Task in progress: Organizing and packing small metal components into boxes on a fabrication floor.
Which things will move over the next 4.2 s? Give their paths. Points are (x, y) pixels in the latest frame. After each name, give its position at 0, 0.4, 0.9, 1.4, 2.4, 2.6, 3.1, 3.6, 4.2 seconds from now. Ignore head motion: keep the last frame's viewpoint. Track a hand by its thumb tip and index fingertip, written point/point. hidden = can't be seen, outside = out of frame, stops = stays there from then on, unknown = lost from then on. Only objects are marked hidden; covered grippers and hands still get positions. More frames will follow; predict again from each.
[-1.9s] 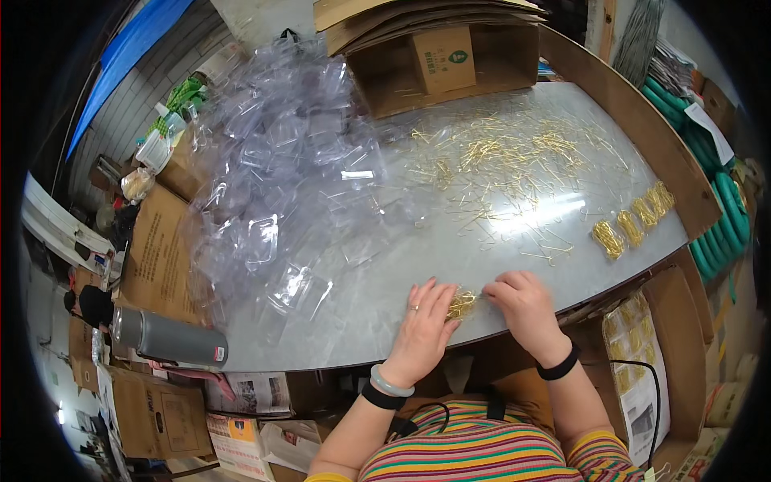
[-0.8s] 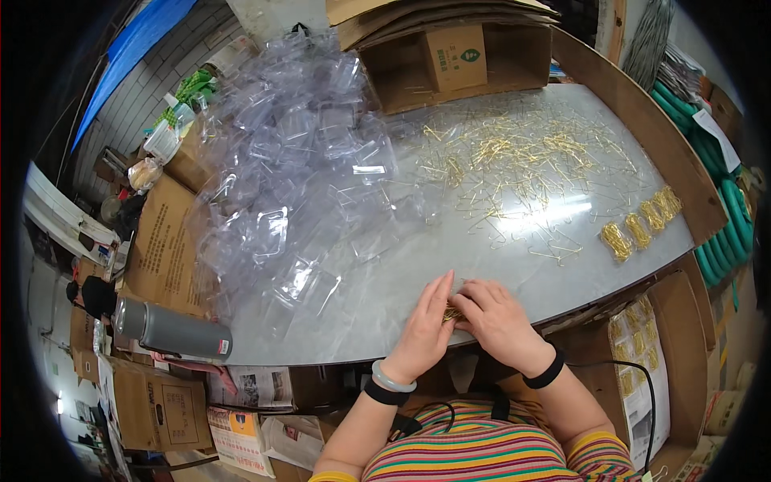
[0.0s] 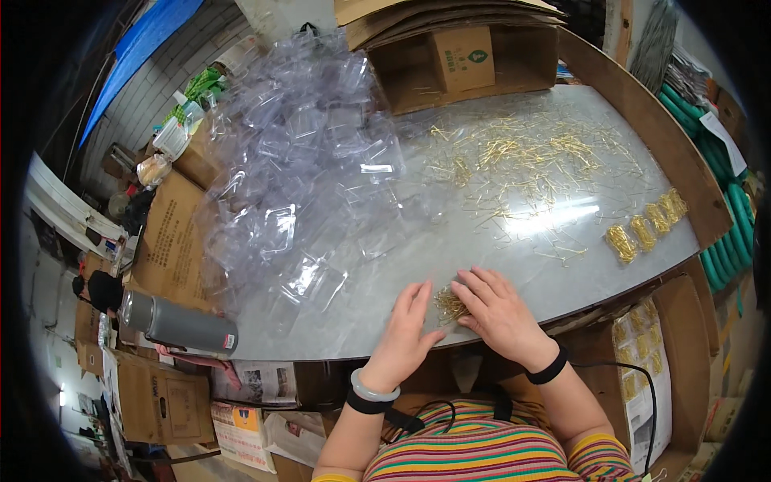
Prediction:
bunch of gold metal hooks: (449, 304) (452, 308) (457, 307) (469, 301) (452, 305) (452, 305) (452, 305) (446, 305) (430, 338)
clear plastic clamshell box: (423, 204) (423, 204) (423, 204) (446, 208) (465, 342) (465, 344) (449, 361) (448, 340) (441, 365)
left hand: (434, 328)/(431, 279) (442, 325)/(438, 281) (456, 319)/(456, 293) (469, 318)/(462, 290) (448, 348)/(446, 315) (465, 362)/(465, 324) (432, 365)/(431, 333) (428, 343)/(425, 317) (433, 380)/(442, 351)
right hand: (464, 319)/(459, 286) (469, 328)/(464, 287) (467, 319)/(458, 287) (474, 211)/(471, 204) (487, 342)/(486, 332) (474, 344)/(477, 337) (478, 350)/(474, 335) (476, 317)/(459, 295) (461, 350)/(444, 328)

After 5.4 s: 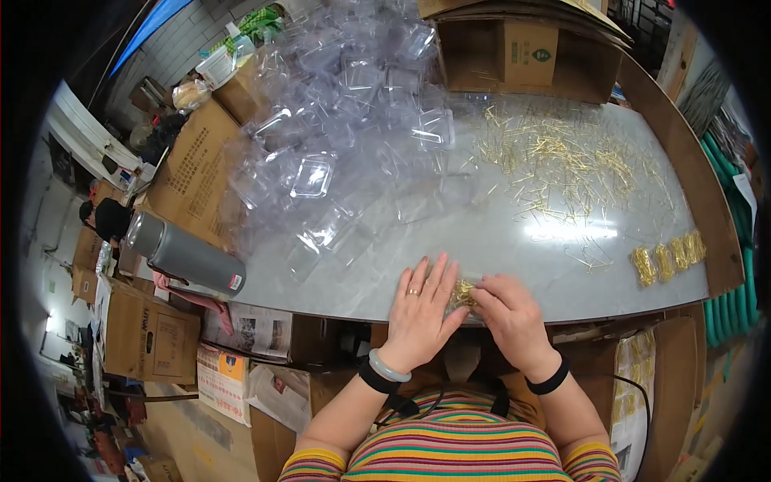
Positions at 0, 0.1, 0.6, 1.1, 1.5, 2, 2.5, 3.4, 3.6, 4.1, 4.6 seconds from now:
clear plastic clamshell box: (463, 299) (460, 295) (476, 297) (478, 296) (478, 297) (472, 301) (461, 300) (461, 297) (463, 297) (460, 300) (451, 304)
left hand: (463, 311)/(449, 262) (462, 309)/(453, 264) (467, 311)/(464, 276) (472, 308)/(465, 276) (474, 313)/(464, 282) (477, 323)/(458, 276) (472, 333)/(454, 271) (471, 318)/(448, 274) (474, 322)/(452, 277) (469, 325)/(454, 280) (466, 327)/(448, 277)
right hand: (483, 311)/(477, 291) (474, 316)/(472, 298) (486, 303)/(495, 276) (491, 295)/(500, 266) (506, 309)/(513, 297) (475, 315)/(492, 288) (458, 320)/(469, 299) (485, 322)/(492, 309) (494, 290)/(499, 285) (479, 299)/(481, 289) (467, 307)/(463, 284)

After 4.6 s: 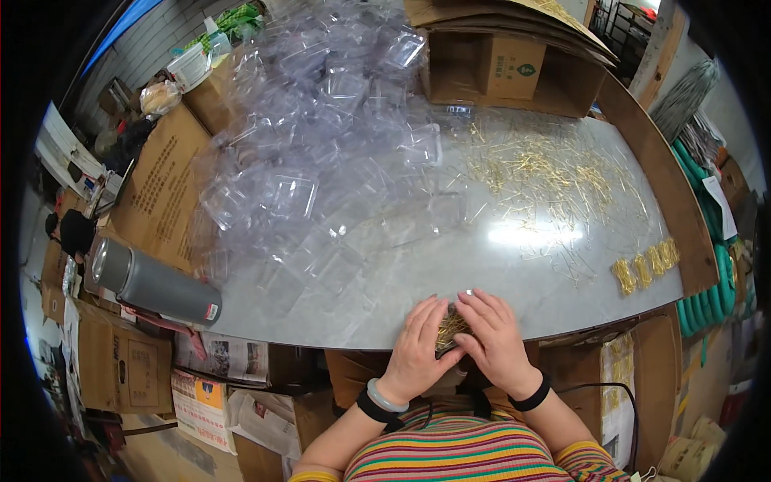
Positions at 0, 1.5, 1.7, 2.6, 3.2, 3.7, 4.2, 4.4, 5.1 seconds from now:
bunch of gold metal hooks: (451, 328) (455, 314) (437, 297) (425, 287) (405, 290) stops
clear plastic clamshell box: (451, 329) (457, 314) (439, 297) (425, 287) (405, 290) stops
small bunch of gold metal hooks: hidden hidden hidden (520, 243) (507, 259) (490, 278) (504, 288) (503, 291) (496, 305)
left hand: (462, 348)/(445, 301) (441, 341)/(444, 307) (422, 322)/(426, 293) (426, 323)/(435, 290) (465, 330)/(472, 301) (462, 320)/(463, 280) (467, 324)/(469, 282) (473, 327)/(472, 281) (498, 324)/(485, 273)
right hand: (464, 329)/(461, 307) (515, 317)/(537, 269) (543, 296)/(565, 261) (495, 282)/(505, 240) (490, 299)/(489, 267) (482, 315)/(483, 281) (516, 298)/(528, 264) (508, 322)/(530, 283) (520, 279)/(506, 255)

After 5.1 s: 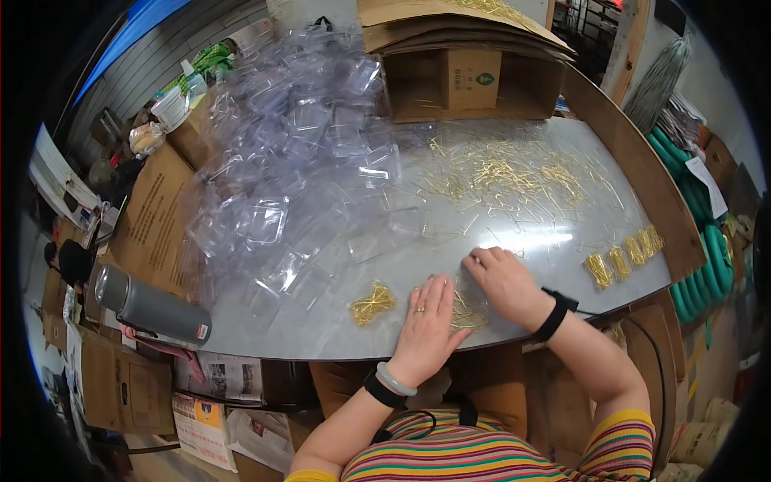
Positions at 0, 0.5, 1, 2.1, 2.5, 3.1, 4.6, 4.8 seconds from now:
small bunch of gold metal hooks: (460, 312) (463, 314) (464, 315) (449, 320) (453, 325) (446, 324) (425, 328) (434, 324)
left hand: (465, 330)/(446, 282) (467, 339)/(452, 287) (463, 335)/(459, 293) (454, 341)/(448, 292) (444, 341)/(443, 303) (436, 334)/(442, 296) (424, 344)/(421, 312) (433, 337)/(432, 303)
right hand: (484, 285)/(467, 263) (487, 322)/(485, 292) (485, 326)/(486, 296) (465, 332)/(465, 298) (472, 341)/(464, 309) (455, 337)/(451, 286) (449, 334)/(435, 315) (457, 329)/(441, 310)

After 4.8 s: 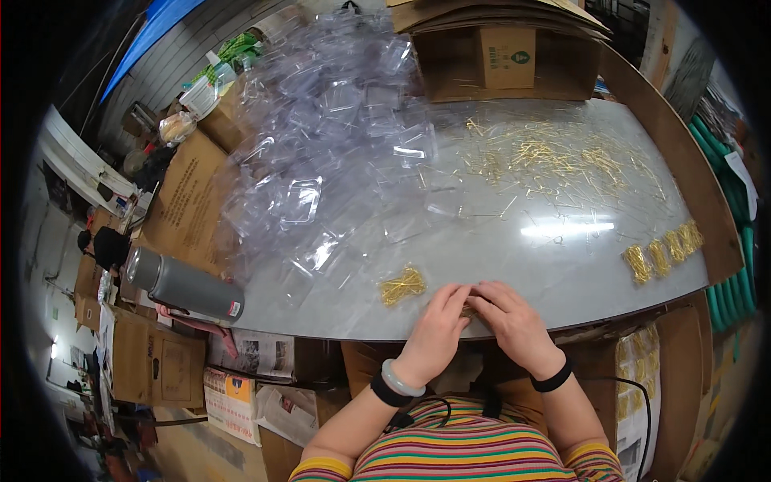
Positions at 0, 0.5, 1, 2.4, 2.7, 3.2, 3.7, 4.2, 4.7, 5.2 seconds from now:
bunch of gold metal hooks: (401, 286) (401, 286) (401, 286) (429, 377) (446, 358) (435, 371) (463, 313) (468, 310) (459, 321) (468, 315)
clear plastic clamshell box: (401, 286) (401, 286) (401, 286) (431, 377) (444, 363) (440, 370) (463, 315) (468, 309) (459, 323) (466, 314)
small bunch of gold metal hooks: (467, 308) (482, 303) hidden (465, 312) (452, 345) hidden hidden hidden hidden hidden
left hand: (466, 322)/(467, 287) (469, 322)/(477, 286) (466, 321)/(471, 291) (404, 376)/(408, 377) (431, 359)/(434, 365) (421, 371)/(428, 376) (461, 328)/(458, 290) (460, 334)/(458, 299) stops
right hand: (490, 316)/(476, 295) (487, 317)/(488, 278) (485, 316)/(482, 283) (490, 317)/(478, 300) (475, 351)/(464, 330) (457, 375)/(455, 365) (472, 318)/(475, 295) (478, 329)/(482, 296) (467, 345)/(468, 302) (547, 238)/(561, 208)

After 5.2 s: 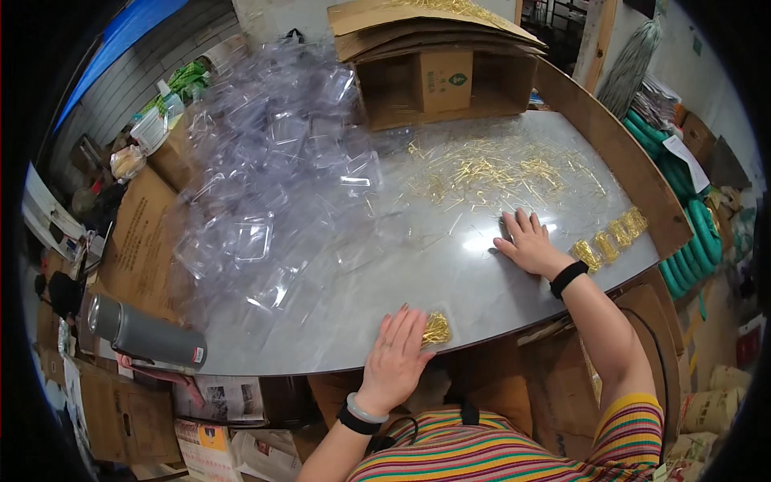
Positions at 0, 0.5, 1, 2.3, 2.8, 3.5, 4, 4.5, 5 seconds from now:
bunch of gold metal hooks: (435, 328) (415, 322) (385, 287) stops
clear plastic clamshell box: (434, 328) (415, 322) (385, 287) stops
few gold metal hooks: hidden (471, 272) (468, 266) (447, 309) hidden hidden hidden (424, 320) (429, 321)
left hand: (427, 353)/(423, 316) (400, 347)/(403, 311) (380, 327)/(370, 295) (433, 326)/(426, 293) (433, 326)/(426, 294) (424, 323)/(425, 307) (417, 321)/(415, 296) (419, 339)/(420, 310) (419, 344)/(411, 313)
right hand: (495, 248)/(504, 218) (459, 327)/(463, 285) (444, 302)/(451, 279) (453, 325)/(457, 311) (435, 320)/(436, 299) (431, 327)/(425, 308) (411, 332)/(414, 288) (449, 323)/(442, 305) (446, 332)/(444, 303)

